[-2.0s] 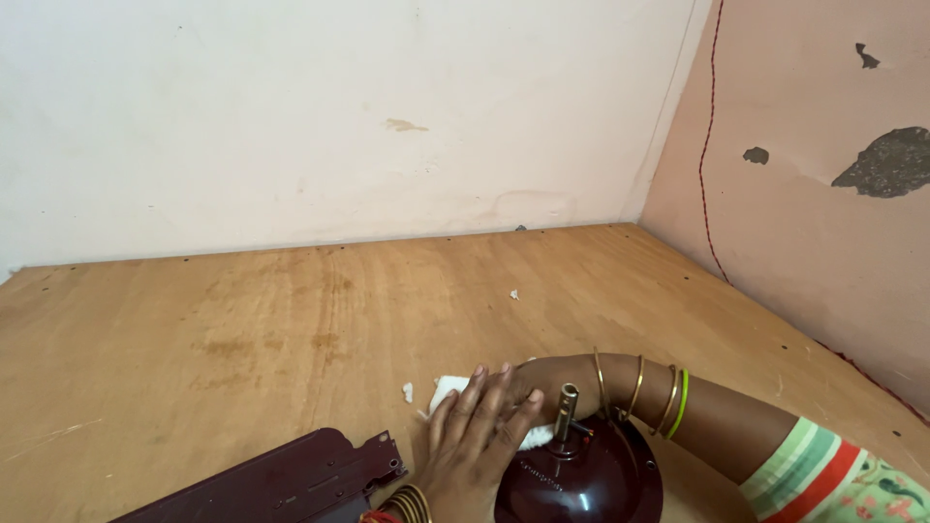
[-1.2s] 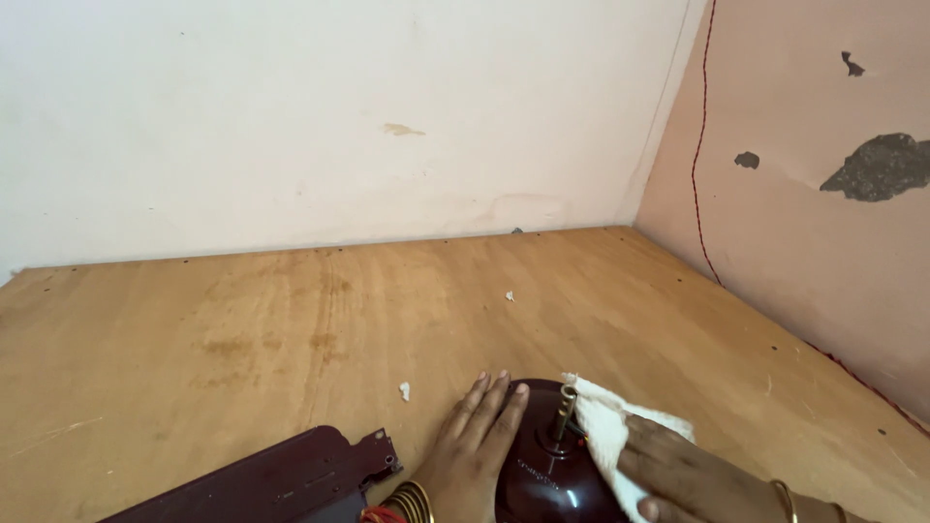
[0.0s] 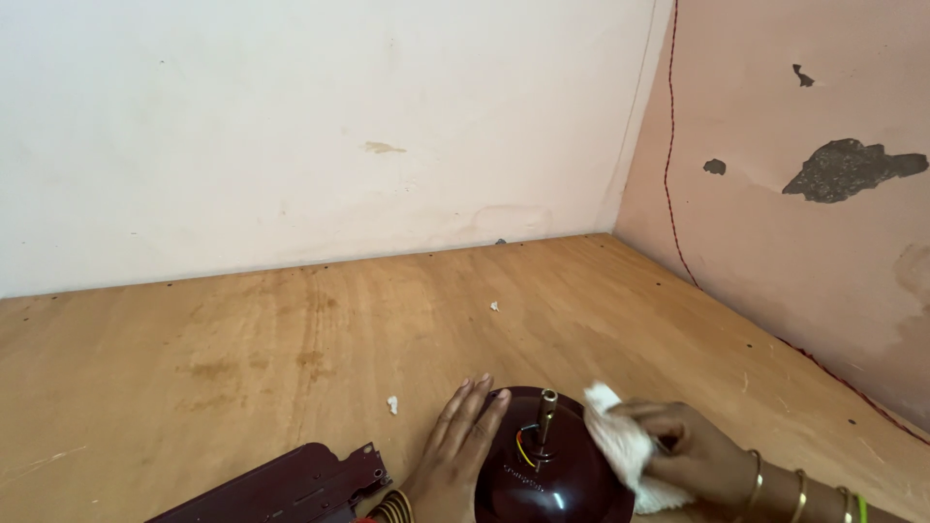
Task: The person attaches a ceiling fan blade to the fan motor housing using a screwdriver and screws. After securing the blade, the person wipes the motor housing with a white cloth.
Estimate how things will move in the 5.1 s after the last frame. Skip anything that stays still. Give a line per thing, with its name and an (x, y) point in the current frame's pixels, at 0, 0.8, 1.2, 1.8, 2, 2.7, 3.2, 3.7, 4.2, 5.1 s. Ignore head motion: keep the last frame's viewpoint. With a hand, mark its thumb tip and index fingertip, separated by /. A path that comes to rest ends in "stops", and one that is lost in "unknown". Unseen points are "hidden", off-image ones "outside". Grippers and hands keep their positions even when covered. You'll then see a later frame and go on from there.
white cloth: (625, 445) (426, 414) (440, 397) (603, 439) (582, 470) (574, 470) (608, 435) (448, 389) (444, 390) (536, 416)
left hand: (495, 476)/(501, 388) (518, 471)/(509, 396) (498, 458)/(518, 398) (510, 489)/(508, 397) (522, 522)/(506, 395) outside/(499, 383) outside/(503, 387) outside/(500, 383) (502, 472)/(511, 392) (513, 474)/(512, 402)
right hand: (639, 465)/(619, 456) (495, 430)/(472, 427) (506, 409)/(480, 408) (638, 503)/(602, 468) outside/(565, 503) outside (644, 456)/(606, 439) (493, 407)/(467, 403) (498, 418)/(488, 422) (559, 429)/(507, 401)

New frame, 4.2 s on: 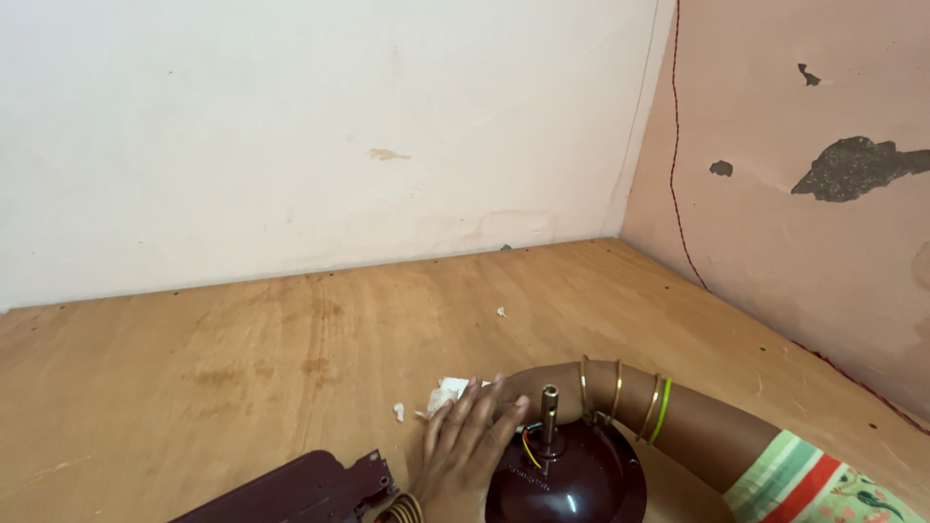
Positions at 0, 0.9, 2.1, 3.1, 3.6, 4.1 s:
white cloth: (452, 394) (545, 420) (547, 398) (546, 380) (551, 412) (537, 376)
left hand: (510, 478)/(519, 396) (522, 480)/(521, 406) outside/(508, 409) outside/(510, 414) outside/(507, 407) outside/(505, 411)
right hand: (506, 423)/(496, 428) (570, 434)/(516, 405) (566, 445)/(539, 391) (586, 424)/(534, 393) (553, 500)/(528, 394) (572, 403)/(538, 372)

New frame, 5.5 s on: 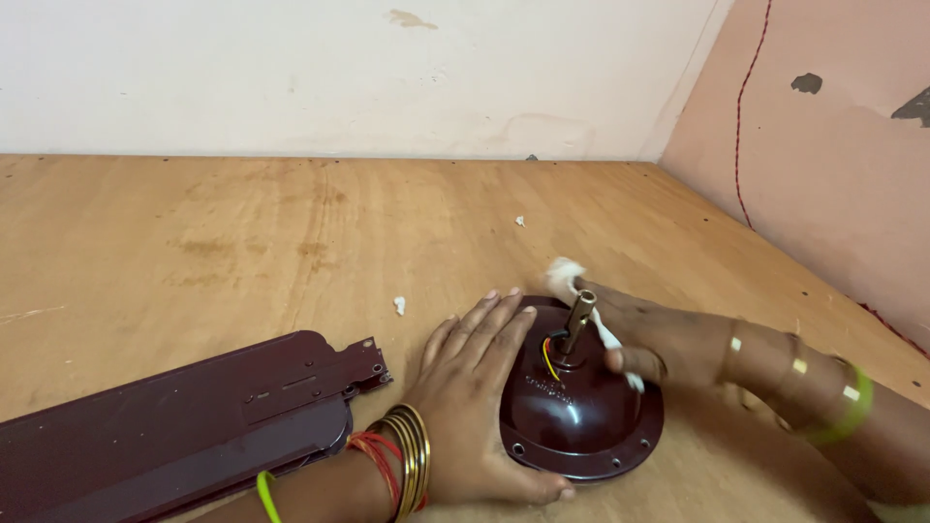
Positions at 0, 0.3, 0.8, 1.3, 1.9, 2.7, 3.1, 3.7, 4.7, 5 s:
white cloth: (593, 314) (619, 364) (578, 324) (566, 298) (592, 337) (576, 274) (565, 286) (560, 298) (559, 291) (613, 242)
round maroon fan motor housing: (570, 389) (553, 382) (549, 381) (561, 384) (547, 382) (568, 383) stops
left hand: (560, 490)/(521, 304) (573, 482)/(512, 309) (574, 485)/(515, 325) (581, 483)/(507, 316) (526, 400)/(515, 324) (536, 424)/(529, 326) (523, 401)/(525, 327) (533, 403)/(530, 304) (544, 440)/(503, 316) (527, 403)/(509, 308)
right hand: (609, 364)/(574, 297) (599, 479)/(602, 395) (586, 421)/(582, 333) (627, 380)/(551, 297) (580, 432)/(590, 331) (618, 241)/(572, 270) (672, 266)/(591, 304) (569, 338)/(552, 313) (570, 322)/(552, 304) (630, 267)/(617, 244)

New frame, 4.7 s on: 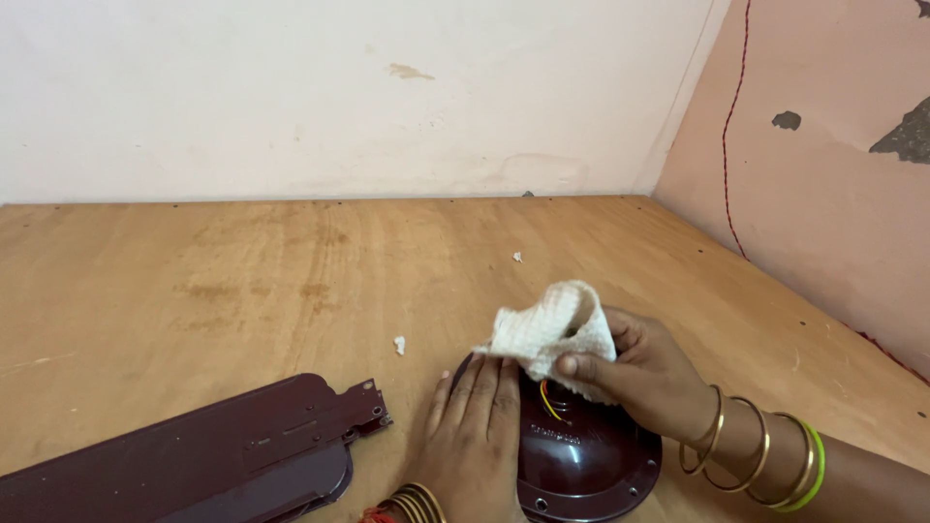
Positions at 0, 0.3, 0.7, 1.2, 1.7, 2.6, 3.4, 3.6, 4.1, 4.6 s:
white cloth: (557, 334) (606, 287) (566, 338) (552, 349) (573, 327) (565, 327) (558, 327) (593, 310) (610, 294) (558, 341)
left hand: (547, 487)/(502, 359) (529, 448)/(508, 351) (542, 476)/(507, 361) (545, 498)/(504, 373) (546, 483)/(507, 362) (552, 503)/(507, 366) (537, 479)/(509, 370) (523, 453)/(512, 364) (515, 446)/(509, 366) (515, 435)/(513, 367)
right hand: (568, 366)/(549, 347) (623, 313)/(610, 289) (591, 351)/(567, 351) (557, 387)/(537, 342) (573, 359)/(562, 338) (583, 365)/(561, 337) (565, 362)/(559, 323) (594, 343)/(576, 316) (631, 299)/(606, 273) (571, 360)/(543, 319)

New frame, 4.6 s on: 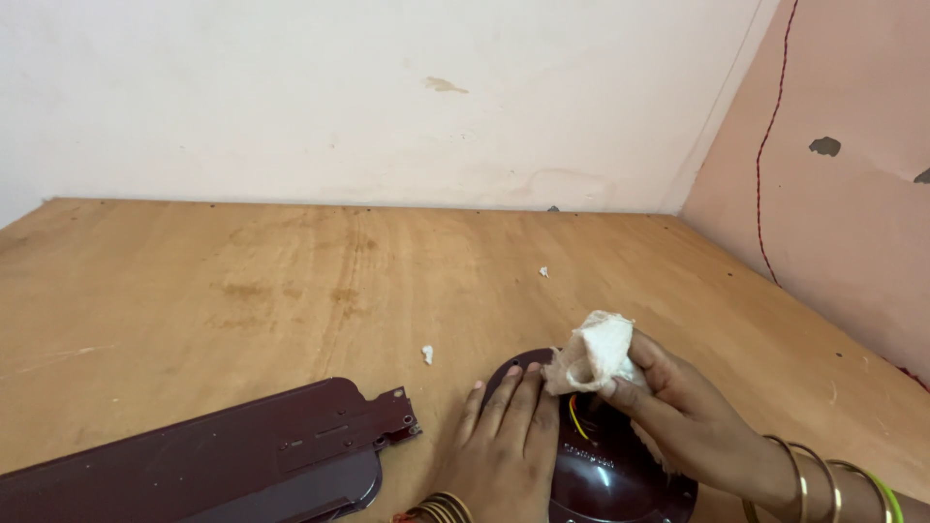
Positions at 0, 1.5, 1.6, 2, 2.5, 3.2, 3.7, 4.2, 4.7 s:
white cloth: (597, 356) (639, 383) (648, 406) (648, 386) (637, 360) (637, 382) (587, 353) (619, 401) (623, 374)
left hand: (550, 448)/(549, 379) (545, 444)/(547, 381) (546, 447)/(547, 380) (550, 464)/(541, 377) (550, 450)/(548, 378) (550, 457)/(547, 377) (555, 459)/(547, 379) (552, 449)/(548, 381) outside/(567, 353)
right hand: (611, 375)/(581, 333) (644, 438)/(643, 409) (654, 464)/(643, 424) (665, 454)/(653, 428) (650, 426)/(626, 394) (636, 423)/(655, 419) (613, 362)/(590, 358) (635, 483)/(634, 392) (618, 392)/(576, 344)

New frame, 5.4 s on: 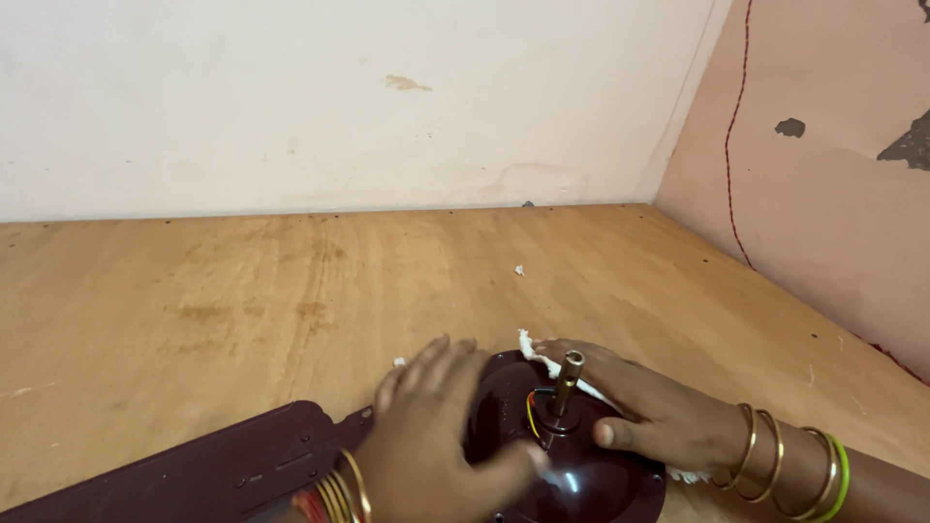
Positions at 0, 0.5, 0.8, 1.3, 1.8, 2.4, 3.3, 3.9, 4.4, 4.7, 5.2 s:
white cloth: (581, 382) (545, 347) (546, 344) (606, 380) (558, 360) (576, 378) (559, 358) (608, 385) (588, 396) (610, 396) (621, 409)
left hand: (513, 461)/(470, 353) outside/(508, 359) outside/(542, 389) outside outside outside/(589, 519) (544, 481)/(532, 468) (575, 511)/(570, 505) (588, 519)/(614, 480) (584, 522)/(579, 501) outside/(614, 495)
right hand: (598, 436)/(540, 347) (558, 467)/(550, 362) (565, 435)/(545, 350) (598, 349)/(542, 345) (579, 469)/(561, 356) (596, 388)/(543, 338) (603, 385)/(552, 344) (605, 340)/(543, 344) (606, 379)/(544, 349) (599, 344)/(540, 347) (604, 355)/(538, 349)

